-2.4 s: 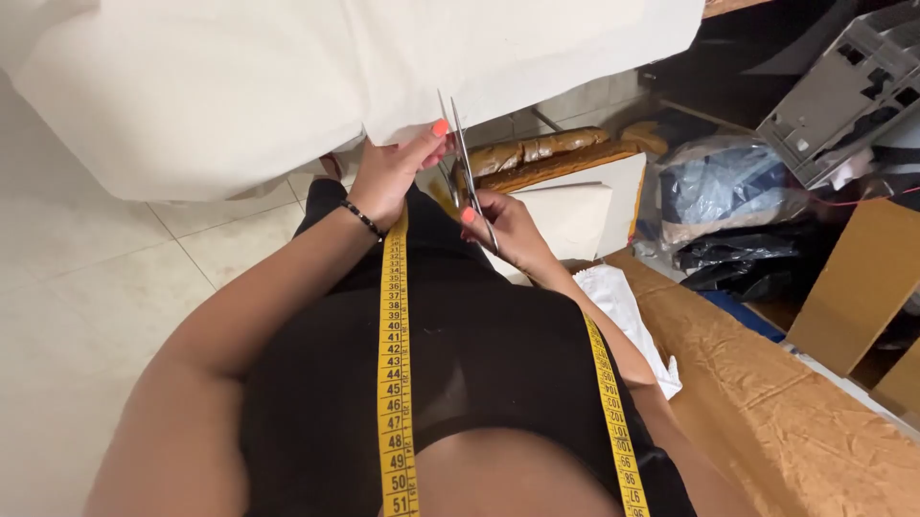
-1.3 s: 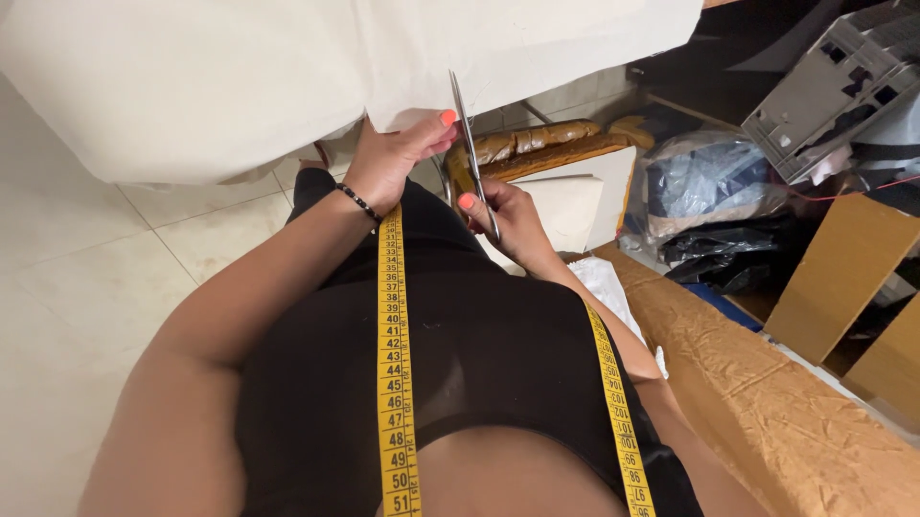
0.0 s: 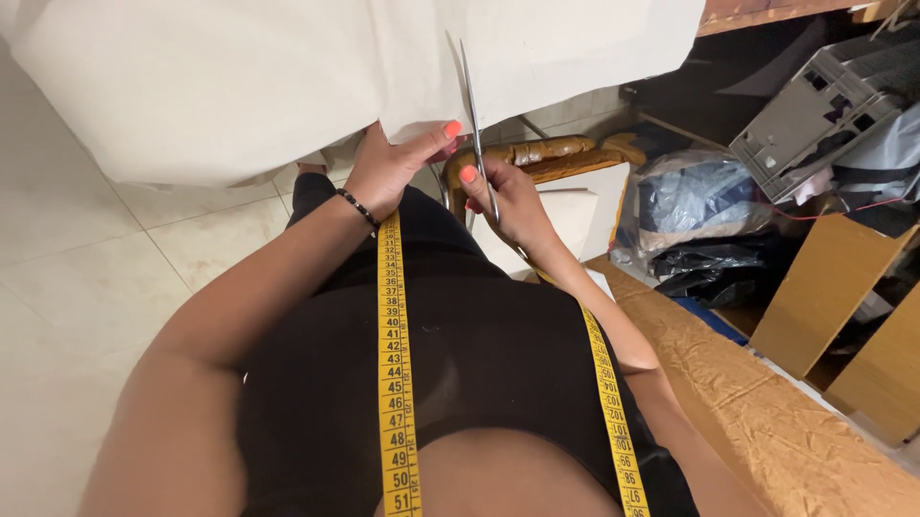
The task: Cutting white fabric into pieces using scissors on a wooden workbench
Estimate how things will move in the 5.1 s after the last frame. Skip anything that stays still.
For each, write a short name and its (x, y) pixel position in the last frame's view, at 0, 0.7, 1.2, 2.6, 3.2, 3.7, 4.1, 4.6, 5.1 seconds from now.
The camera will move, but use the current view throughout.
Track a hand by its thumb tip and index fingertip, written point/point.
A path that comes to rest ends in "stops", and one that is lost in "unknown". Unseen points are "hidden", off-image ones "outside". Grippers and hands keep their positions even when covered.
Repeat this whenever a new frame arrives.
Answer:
metal scissors: (477, 141) (479, 136) (476, 112) (477, 77) (474, 44) (477, 3) outside outside outside
large white fabric sheet: (352, 72) (349, 58) (342, 49) (333, 21) (335, 10) outside outside outside outside
left hand: (462, 130)/(445, 116) (459, 133)/(450, 126) (464, 132)/(451, 122) (471, 149)/(457, 117) (461, 141)/(444, 119) (466, 135)/(441, 102) (474, 118)/(444, 112) (454, 106)/(449, 89) (430, 116)/(438, 100)
right hand: (459, 166)/(467, 197) (460, 171)/(470, 196) (457, 142)/(468, 176) (460, 118)/(470, 154) (455, 84)/(468, 126) (463, 39)/(475, 94) (452, 25)/(466, 85) (449, 35)/(468, 93) outside/(464, 55)

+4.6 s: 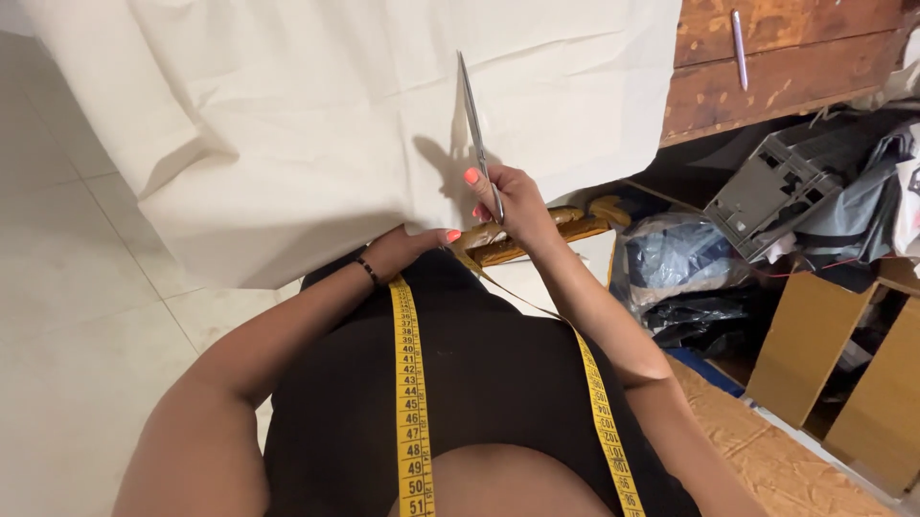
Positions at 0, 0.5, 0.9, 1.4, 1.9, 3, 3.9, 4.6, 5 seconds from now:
metal scissors: (477, 141) (474, 112) (473, 105) (472, 80) (469, 55) (466, 11) outside outside outside
large white fabric sheet: (359, 115) (355, 111) (353, 107) (359, 106) (356, 105) (359, 61) (375, 32) stops
left hand: (468, 221)/(460, 200) (445, 221)/(449, 203) (452, 227)/(454, 206) (451, 229)/(452, 205) (451, 237)/(453, 211) (446, 228)/(450, 212) outside outside outside
right hand: (463, 168)/(477, 205) (463, 139)/(473, 178) (461, 134)/(476, 171) (462, 105)/(471, 148) (460, 80)/(468, 127) (455, 36)/(466, 87) outside/(474, 59) outside/(469, 24) outside/(465, 12)

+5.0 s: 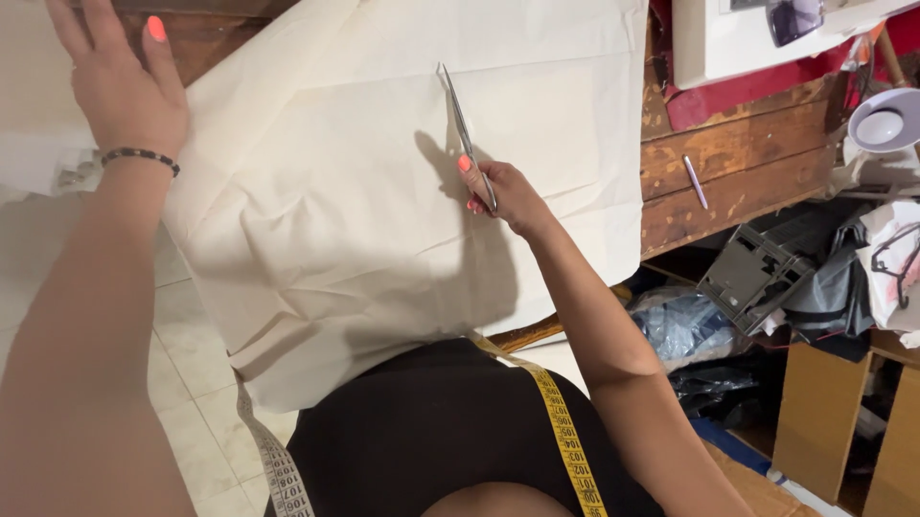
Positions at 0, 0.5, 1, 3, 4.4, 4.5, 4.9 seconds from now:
metal scissors: (464, 138) (465, 129) (463, 133) (745, 2) (733, 102) (734, 110) (737, 147)
large white fabric sheet: (402, 184) (402, 184) (402, 184) (388, 155) (467, 156) (477, 145) (475, 158)
left hand: (148, 16)/outside (149, 17)/outside (145, 21)/outside (90, 282)/(72, 274) (543, 130)/(507, 145) (551, 124)/(510, 145) (546, 139)/(500, 149)
right hand: (456, 160)/(478, 196) (456, 150)/(478, 186) (453, 155)/(476, 189) outside/(732, 22) (707, 131)/(720, 149) (707, 137)/(725, 159) (737, 180)/(728, 175)

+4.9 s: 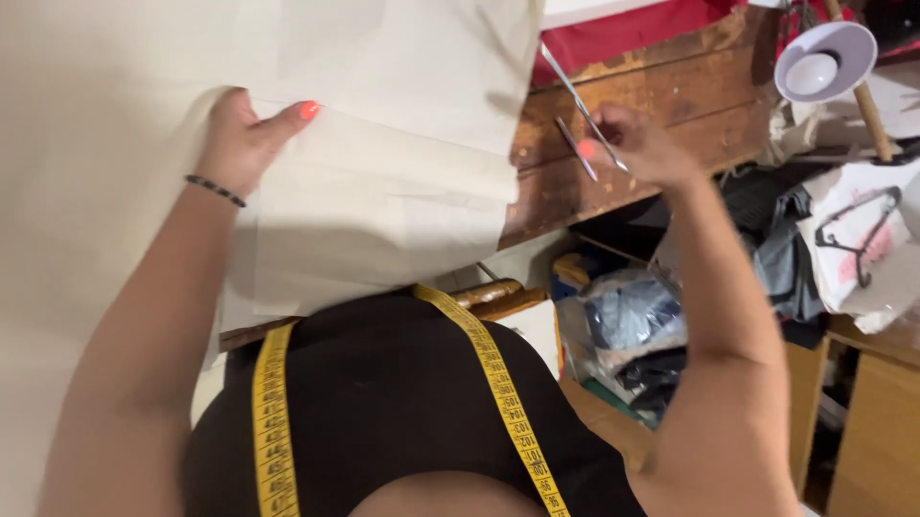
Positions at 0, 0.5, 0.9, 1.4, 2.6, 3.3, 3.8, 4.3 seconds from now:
metal scissors: (581, 106) (557, 175) (578, 143) (558, 161) (557, 164) (545, 163) (548, 164) (560, 169)
large white fabric sheet: (273, 136) (294, 149) (295, 149) (297, 146) (306, 155) (304, 162) stops
left hand: (313, 106)/(242, 121) (312, 119)/(232, 120) (313, 123)/(234, 122) (311, 128)/(234, 123) (316, 134)/(237, 128) (317, 134)/(240, 134) (317, 134)/(249, 140) (315, 133)/(290, 142)
right hand: (581, 148)/(580, 143) (569, 202)/(587, 198) (578, 177)/(601, 169) (575, 190)/(597, 177) (572, 185)/(585, 187) (571, 181)/(581, 185) (571, 189)/(586, 189) (584, 191)/(586, 188)

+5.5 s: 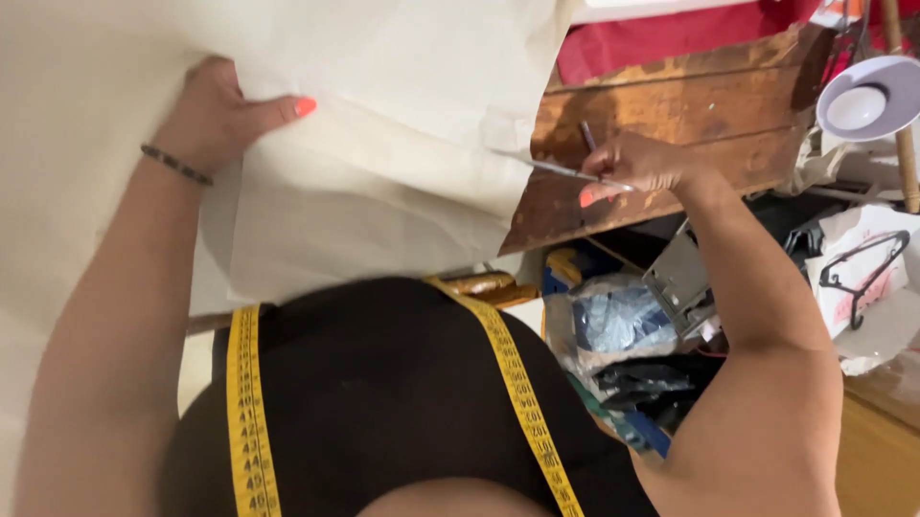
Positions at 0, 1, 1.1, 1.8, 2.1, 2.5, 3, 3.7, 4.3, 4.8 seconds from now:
metal scissors: (558, 169) (565, 162) (559, 162) (549, 161) (552, 160) (557, 160) (536, 156) (540, 161) (522, 153) (529, 156)
large white fabric sheet: (287, 144) (273, 144) (276, 143) (273, 147) stops
left hand: (310, 99)/(281, 101) (305, 98)/(312, 75) (304, 99)/(311, 74) (309, 101)/(303, 80) (306, 101)/(311, 66) (307, 101)/(281, 105) (308, 104)/(300, 101) (308, 108)/(228, 107) (310, 110)/(228, 106) (309, 110)/(213, 93)
right hand: (584, 191)/(592, 192) (582, 188)/(601, 195) (579, 189)/(599, 194) (593, 166)/(565, 175) (574, 187)/(580, 189) (576, 195)/(592, 193) (573, 161)/(555, 176) (562, 196)/(570, 192) (557, 166)/(545, 174) (549, 188)/(552, 181)

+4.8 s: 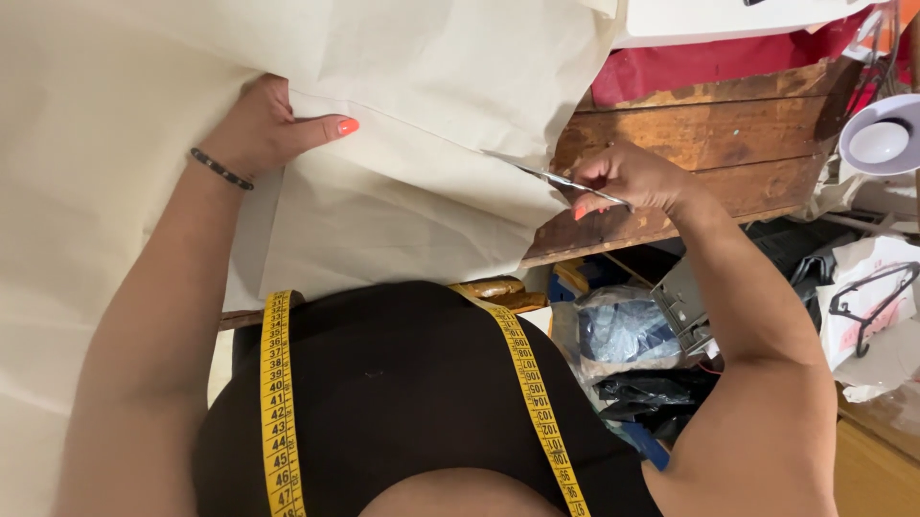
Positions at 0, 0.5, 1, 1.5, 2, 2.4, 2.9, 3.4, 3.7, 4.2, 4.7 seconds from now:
metal scissors: (555, 178) (536, 169) (534, 169) (527, 168) (494, 154) (503, 160) (474, 152) (460, 145) (471, 150) (449, 141) (434, 141)
large white fabric sheet: (309, 161) (309, 159) (307, 162) (303, 165) (295, 170) (298, 170) (289, 178) (285, 180) (227, 97) (223, 83) (237, 85)
left hand: (352, 128)/(265, 108) (353, 128)/(265, 108) (353, 127)/(266, 105) (354, 130)/(262, 109) (354, 126)/(264, 111) (349, 123)/(264, 110) (347, 125)/(265, 111) (352, 125)/(269, 108) (344, 131)/(323, 126) (354, 125)/(332, 120) (358, 131)/(351, 94)
right hand: (572, 211)/(575, 203) (562, 195)/(558, 196) (553, 201)/(555, 196) (542, 205)/(563, 196) (512, 197)/(548, 176) (522, 199)/(553, 190) (491, 196)/(529, 180) (479, 189)/(513, 173) (482, 191)/(512, 182) (465, 183)/(484, 182) (434, 184)/(444, 174)

